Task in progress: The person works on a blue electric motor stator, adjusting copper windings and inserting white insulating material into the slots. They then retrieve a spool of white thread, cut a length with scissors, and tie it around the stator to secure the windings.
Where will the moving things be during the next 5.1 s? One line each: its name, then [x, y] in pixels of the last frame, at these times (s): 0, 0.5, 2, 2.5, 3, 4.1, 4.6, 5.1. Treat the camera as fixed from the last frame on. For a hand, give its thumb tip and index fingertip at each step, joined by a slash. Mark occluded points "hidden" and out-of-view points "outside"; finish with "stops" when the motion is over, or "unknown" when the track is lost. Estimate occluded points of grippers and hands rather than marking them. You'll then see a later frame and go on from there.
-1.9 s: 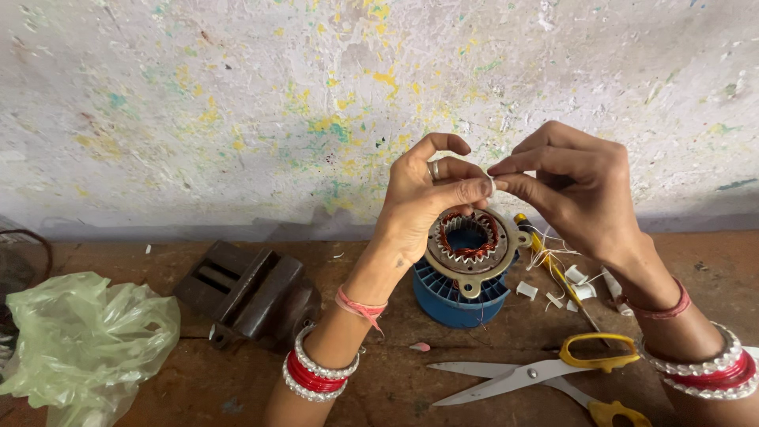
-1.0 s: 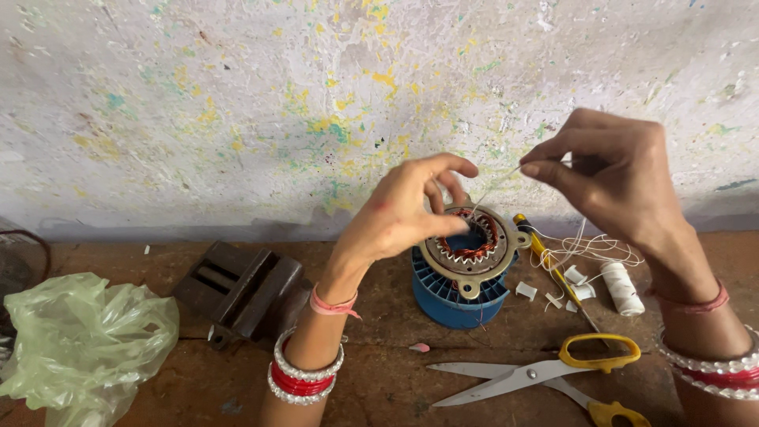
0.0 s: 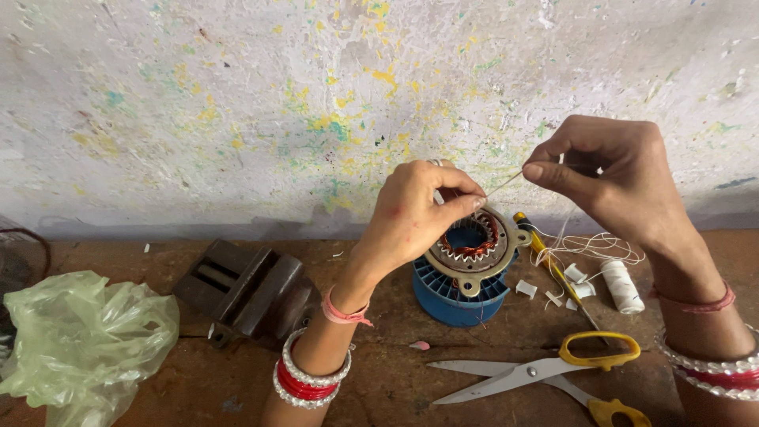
white thread: [505, 183] [501, 185] [495, 189] [485, 184] [493, 174] [485, 173] [482, 183] [491, 242]
left hand: [479, 202]/[479, 192] [463, 185]/[469, 178] [480, 206]/[480, 195] [472, 178]/[474, 172] [478, 174]/[482, 166] [482, 158]/[475, 181] [475, 160]/[469, 204] [471, 227]/[480, 217]
right hand: [532, 170]/[537, 172] [534, 183]/[539, 182] [510, 190]/[508, 179] [504, 199]/[500, 180] [493, 186]/[494, 159] [498, 180]/[489, 180] [494, 187]/[490, 180] [508, 245]/[503, 236]

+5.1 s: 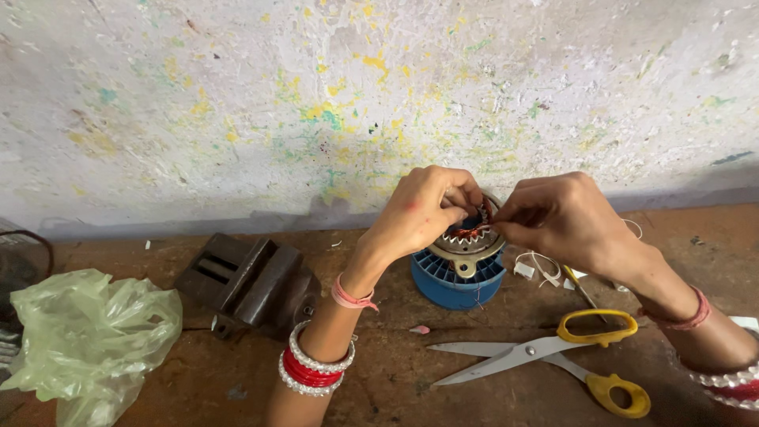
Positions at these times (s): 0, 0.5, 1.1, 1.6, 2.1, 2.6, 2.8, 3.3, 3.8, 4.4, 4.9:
white thread: [486, 225] [496, 238] [487, 232] [483, 231] [494, 240] [478, 230] [477, 227] [492, 238] [490, 209] [482, 230] [470, 192]
left hand: [466, 212]/[475, 202] [465, 219]/[479, 204] [471, 222]/[479, 201] [473, 219]/[478, 200] [471, 216]/[476, 199] [444, 200]/[444, 205] [439, 189]/[434, 202] [455, 178]/[457, 199] [468, 205]/[472, 221] [434, 183]/[435, 196] [461, 175]/[462, 185]
right hand: [503, 228]/[498, 220] [508, 247]/[503, 238] [493, 241]/[504, 236] [493, 239]/[495, 233] [499, 246]/[501, 231] [505, 260]/[507, 244] [513, 255]/[506, 241] [515, 267]/[499, 257] [512, 192]/[489, 179] [549, 234]/[547, 227] [463, 223]/[473, 145]

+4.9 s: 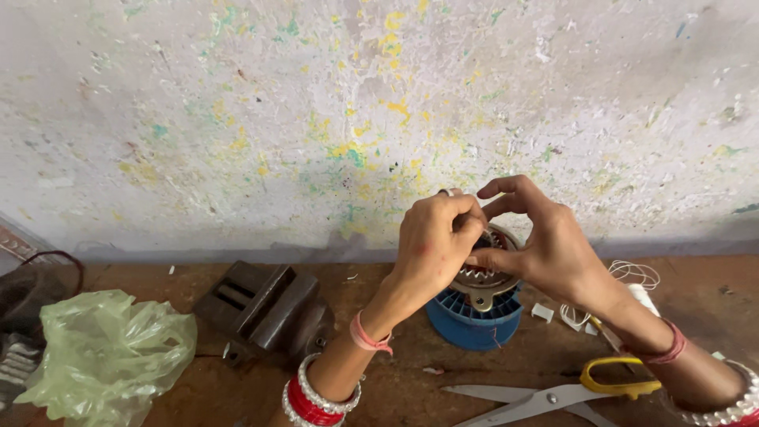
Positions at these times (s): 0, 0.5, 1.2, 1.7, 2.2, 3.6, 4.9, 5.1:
white thread: [484, 231] [480, 223] [481, 245] [502, 273] [508, 293] [529, 266] [507, 239] [499, 232]
left hand: [475, 215]/[476, 224] [465, 216]/[469, 187] [453, 223]/[460, 213] [468, 246]/[469, 229] [471, 244]/[470, 232] [497, 260]/[499, 249] [495, 240]/[496, 203] [492, 234]/[490, 198]
right hand: [476, 260]/[487, 187] [484, 251]/[479, 199] [502, 280]/[505, 264] [553, 307]/[568, 307] [526, 287]/[523, 276] [545, 267]/[534, 256] [490, 251]/[498, 207] [507, 241]/[501, 221]

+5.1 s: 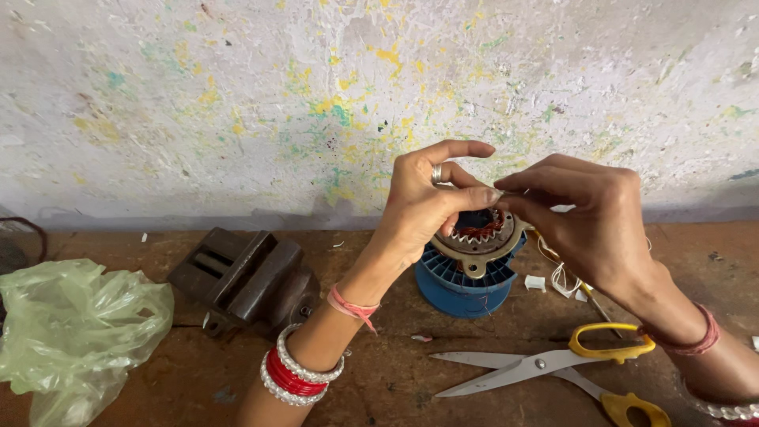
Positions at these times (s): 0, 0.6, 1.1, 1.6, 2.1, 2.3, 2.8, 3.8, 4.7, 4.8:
white thread: [503, 193] [506, 188] [503, 188] [496, 185] [505, 194] [509, 196] [501, 194] [505, 235] [551, 276] [551, 287]
left hand: [495, 195]/[494, 155] [498, 200]/[498, 175] [500, 185]/[488, 193] [496, 174]/[475, 221] [504, 206]/[502, 181] [507, 196]/[499, 192] [498, 186]/[489, 213] [495, 220]/[506, 209] [475, 339]/[478, 338] [467, 361]/[469, 360]
right hand: [511, 203]/[506, 181] [520, 191]/[518, 186] [518, 191]/[513, 182] [512, 197]/[508, 187] [516, 199]/[515, 186] [520, 196]/[517, 185] [517, 198]/[517, 195] [515, 248]/[514, 236] [625, 217]/[625, 208] [627, 217]/[628, 209]

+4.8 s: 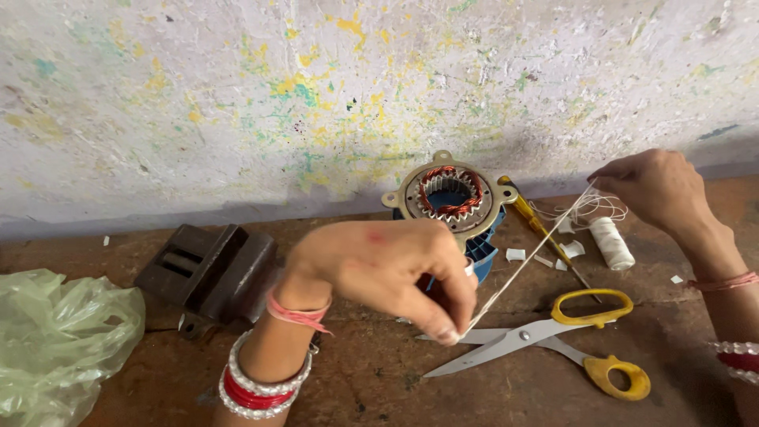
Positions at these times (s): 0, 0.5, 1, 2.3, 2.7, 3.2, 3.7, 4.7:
white thread: [528, 259] [436, 138] [526, 307] stops
left hand: [444, 341]/[446, 340] [210, 118]/[218, 147] [444, 386]/[431, 381] [432, 295]/[430, 284] [419, 305]/[430, 284] [400, 238]/[402, 240] [395, 266]/[407, 247] [407, 253]/[410, 254]
right hand: [598, 184]/[598, 177] [644, 181]/[649, 176] [677, 175]/[670, 161] [508, 274]/[494, 277] [506, 271]/[500, 282] [500, 263]/[492, 268] [498, 242]/[500, 250] [486, 278]/[483, 283]

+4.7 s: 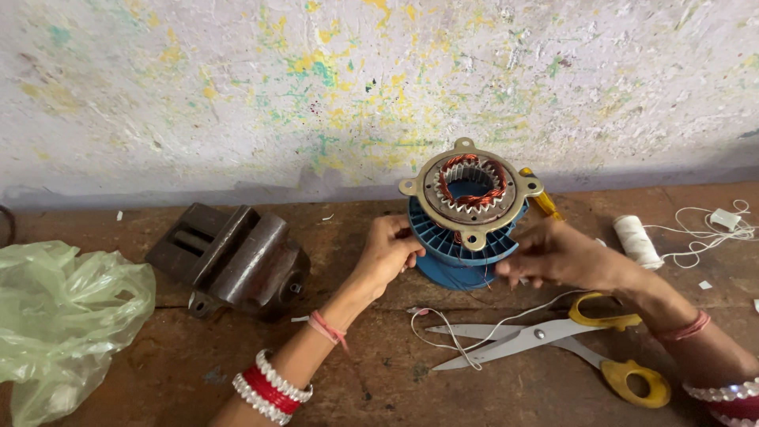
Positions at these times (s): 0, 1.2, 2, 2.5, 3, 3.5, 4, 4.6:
left hand: [424, 240]/[428, 242] [423, 240]/[422, 235] [427, 218]/[433, 224] [430, 225]/[427, 232] [426, 235]/[429, 232] [427, 233]/[427, 231] [427, 231]/[427, 233] [435, 241]/[428, 226]
right hand: [506, 271]/[501, 276] [506, 209]/[496, 197] [511, 214]/[501, 200] [521, 203]/[518, 183] [547, 194]/[530, 183] [556, 174]/[541, 169] [525, 182]/[520, 179] [500, 204]/[492, 194]

